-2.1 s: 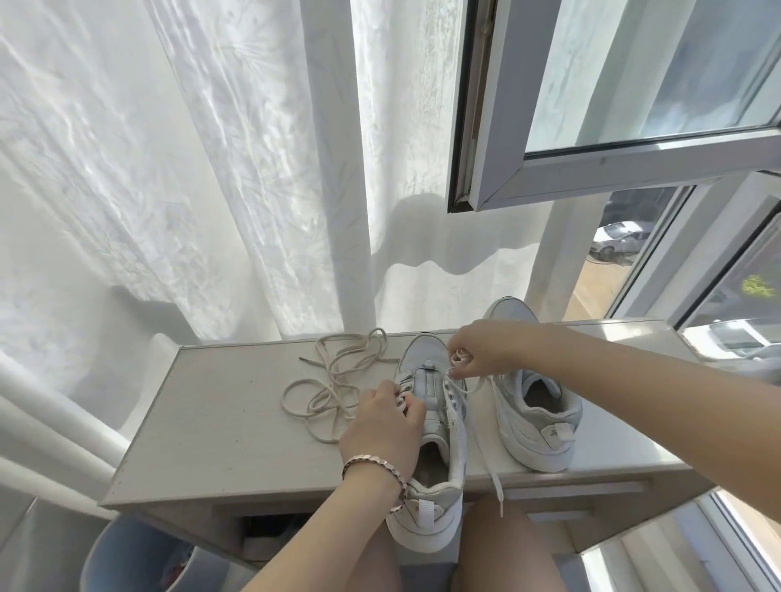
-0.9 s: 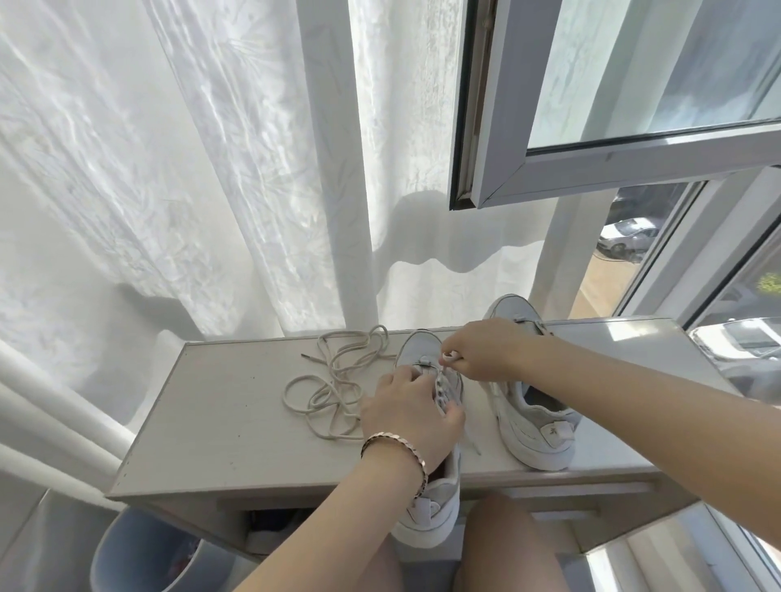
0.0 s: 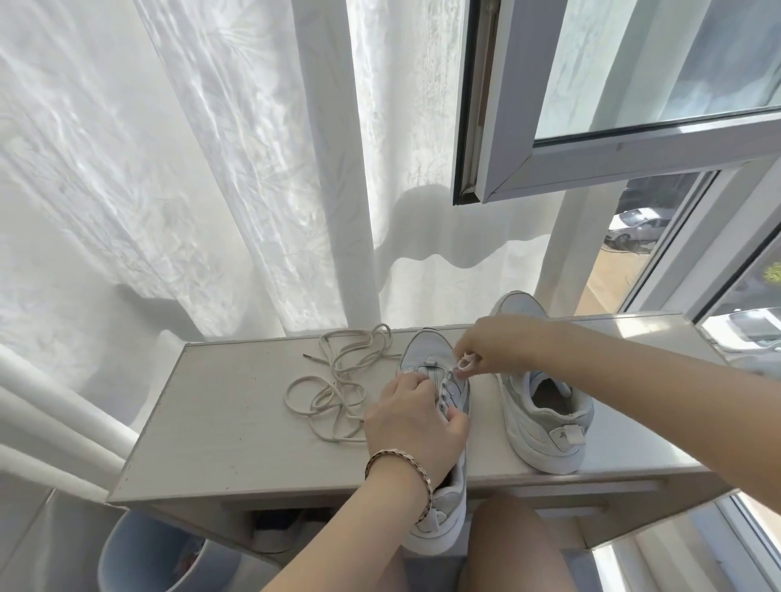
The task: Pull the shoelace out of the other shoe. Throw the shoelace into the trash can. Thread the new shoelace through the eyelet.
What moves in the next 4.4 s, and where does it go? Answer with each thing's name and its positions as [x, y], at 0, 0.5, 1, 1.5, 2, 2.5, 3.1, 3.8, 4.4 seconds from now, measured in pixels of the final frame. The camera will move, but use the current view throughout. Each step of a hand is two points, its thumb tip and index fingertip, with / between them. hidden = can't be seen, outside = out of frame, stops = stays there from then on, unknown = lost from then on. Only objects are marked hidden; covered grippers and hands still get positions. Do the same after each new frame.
white sneaker: [442, 470] [440, 457] [429, 450] [429, 450] [429, 450] [429, 450] [429, 450] [428, 435] [460, 423]
old white shoelace: [464, 364] [466, 330] [320, 392] [121, 456] [7, 535] [61, 547] hidden hidden hidden
new cream shoelace: [325, 398] [325, 398] [325, 398] [325, 398] [325, 398] [325, 398] [325, 398] [332, 393] [344, 337]
new cream shoelace: [355, 347] [355, 347] [355, 347] [355, 347] [355, 347] [355, 347] [355, 347] [355, 347] [324, 414]
left hand: [455, 398]/[439, 406] [475, 378]/[421, 332] [343, 420]/[335, 406] [59, 442]/[78, 446] outside [10, 515]/[15, 502] [288, 414]/[293, 405] [323, 373]/[317, 379] [347, 305]/[349, 332]
right hand: [453, 366]/[474, 366] [431, 286]/[432, 307] [283, 378]/[277, 412] [222, 412]/[222, 422] [231, 430]/[230, 442] [243, 429]/[244, 440] [359, 376]/[358, 383] [450, 402]/[449, 376] [346, 357]/[353, 280]

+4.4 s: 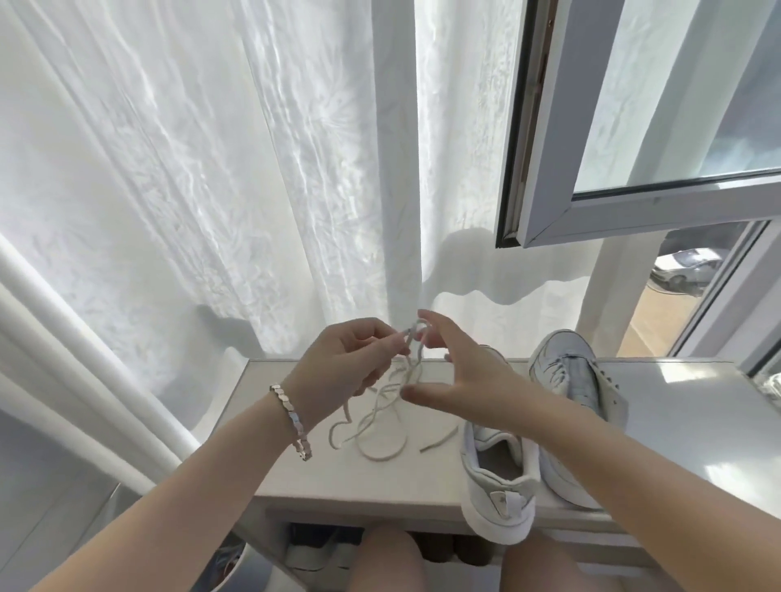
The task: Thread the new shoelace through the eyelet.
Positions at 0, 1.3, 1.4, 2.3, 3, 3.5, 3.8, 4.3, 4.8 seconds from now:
white sneaker: [498, 454] [498, 454] [498, 454] [498, 454] [498, 454] [498, 454] [495, 444] [444, 471] [441, 472]
new cream shoelace: [400, 360] [488, 330] [477, 327] [434, 283] [527, 375] [556, 391] [563, 402] [513, 442] [489, 397]
new cream shoelace: [378, 427] [399, 413] [385, 397] [348, 417] stops
left hand: [405, 333]/[405, 356] [398, 320]/[412, 337] [380, 318]/[389, 340] [365, 320]/[357, 348] [476, 337]/[500, 336] [545, 363]/[551, 353] [476, 397]/[466, 390] [436, 402]/[435, 387] [452, 391]/[454, 393]
right hand: [400, 378]/[408, 312] [576, 280]/[572, 304] [583, 288]/[590, 306] [486, 254]/[507, 272] [547, 332]/[538, 324] [523, 352]/[549, 379] [569, 360]/[585, 388] [480, 387]/[505, 404] [474, 396]/[475, 410]

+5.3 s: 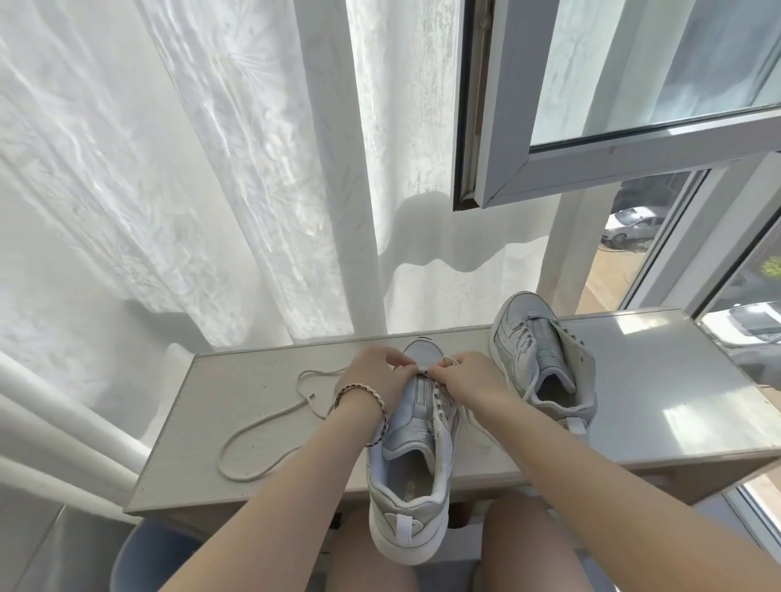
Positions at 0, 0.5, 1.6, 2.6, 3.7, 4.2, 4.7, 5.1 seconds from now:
white sneaker: [411, 449] [411, 449] [409, 448] [408, 450] [429, 485] stops
new cream shoelace: [444, 365] [443, 367] [431, 373] [332, 388] [460, 348] [411, 300] [436, 369] [437, 384]
left hand: [419, 363]/[420, 369] [412, 367]/[423, 369] [400, 357]/[394, 362] [176, 369]/[175, 368] [444, 301]/[448, 324] [286, 305]/[290, 311] [360, 299]/[380, 287] [430, 319]/[432, 316]
right hand: [426, 370]/[441, 380] [432, 375]/[417, 377] [423, 377]/[423, 370] [422, 380]/[425, 374] [464, 277]/[456, 315] [527, 268]/[539, 297] [483, 316]/[470, 307] [462, 310]/[444, 328]

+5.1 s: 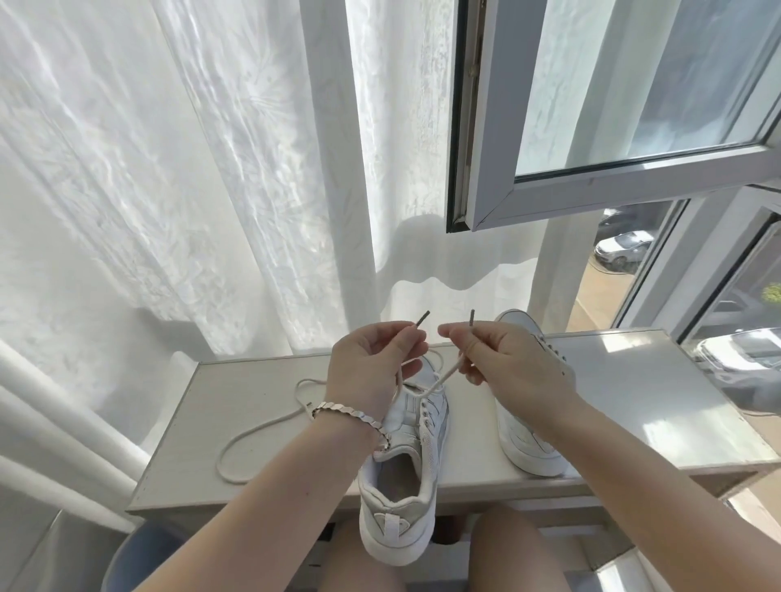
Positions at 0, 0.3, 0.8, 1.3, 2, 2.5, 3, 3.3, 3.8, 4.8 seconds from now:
white sneaker: [403, 461] [403, 461] [403, 461] [403, 461] [403, 461] [403, 461] [403, 461] [403, 461] [412, 456] [419, 437]
new cream shoelace: [423, 391] [436, 385] [430, 383] [430, 396] [469, 317] [466, 310] [414, 327] [418, 331] [460, 286] [429, 222]
left hand: [419, 331]/[421, 328] [439, 335]/[446, 339] [446, 340]/[451, 339] [451, 348]/[458, 357] [454, 346]/[461, 352] [424, 333]/[435, 349] [424, 303]/[435, 311] [412, 322]/[417, 320] [427, 397]/[395, 406] [419, 241]/[438, 239]
right hand: [448, 323]/[431, 340] [445, 320]/[426, 340] [437, 332]/[418, 326] [448, 330]/[444, 332] [488, 257]/[469, 272] [504, 234]/[504, 235] [413, 318]/[402, 311] [409, 321]/[400, 330] [478, 186]/[467, 192] [438, 180]/[430, 187]

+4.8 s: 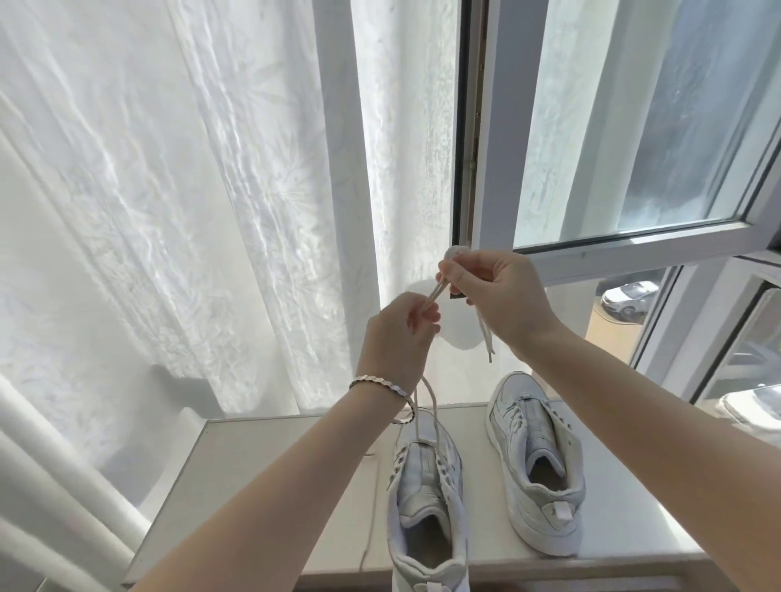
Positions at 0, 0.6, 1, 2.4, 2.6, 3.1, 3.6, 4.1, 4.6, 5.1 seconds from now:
white sneaker: [426, 510] [426, 510] [426, 510] [426, 525] stops
new cream shoelace: [433, 299] [428, 324] [438, 332] [432, 400] [433, 380] [448, 389] [417, 406] [410, 431] [465, 442] [485, 466]
left hand: [424, 314]/[442, 314] [444, 278]/[447, 258] [438, 349]/[451, 355] [447, 457]/[430, 424] [441, 450]/[437, 430] [445, 417]/[445, 425] [419, 335]/[425, 357] [369, 347]/[378, 370] [375, 371]/[378, 396] [444, 365]/[446, 400]
right hand: [441, 263]/[434, 269] [425, 254]/[419, 258] [427, 269]/[423, 269] [424, 373]/[418, 383] [428, 335]/[421, 341] [440, 352]/[437, 365] [412, 406]/[408, 411] [450, 442]/[464, 458] [536, 304]/[571, 350] [443, 351]/[430, 404]

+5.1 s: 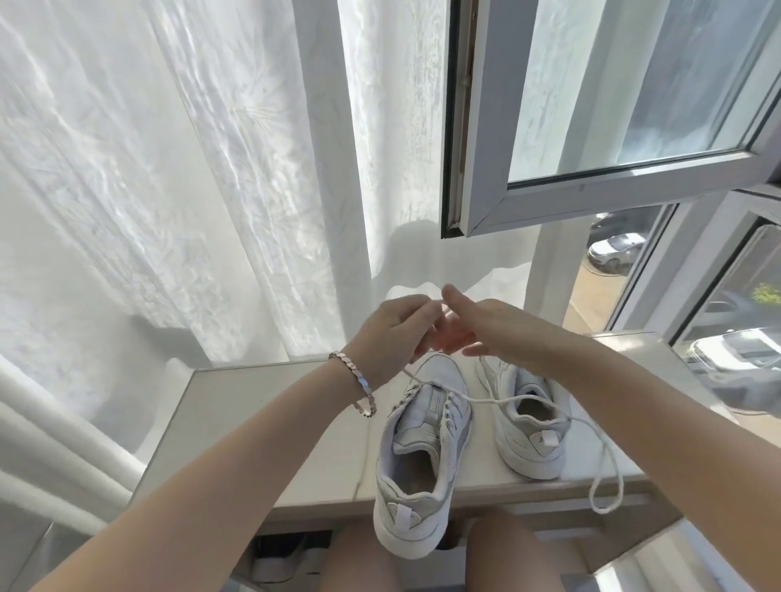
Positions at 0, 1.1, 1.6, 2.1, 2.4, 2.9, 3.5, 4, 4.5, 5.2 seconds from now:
white sneaker: [420, 454] [420, 454] [420, 454] [421, 457] [398, 474] [396, 482] stops
new cream shoelace: [476, 398] [480, 398] [479, 399] [421, 377] [403, 395] [404, 401] [400, 404] stops
left hand: [435, 301]/[437, 335] [453, 315]/[454, 276] [448, 318]/[453, 313] [401, 395]/[406, 382] [383, 415]/[393, 407] [395, 400]/[398, 397] [392, 401]/[395, 399] [392, 404]/[395, 400] [392, 404]/[394, 400] [393, 405]/[392, 408]
right hand: [434, 286]/[421, 341] [478, 288]/[459, 295] [443, 332]/[422, 316] [425, 372]/[418, 378] [413, 386]/[405, 391] [408, 392]/[402, 397] [403, 393]/[393, 394] [411, 390]/[396, 392] [418, 397]/[411, 397] [398, 390]/[396, 394]

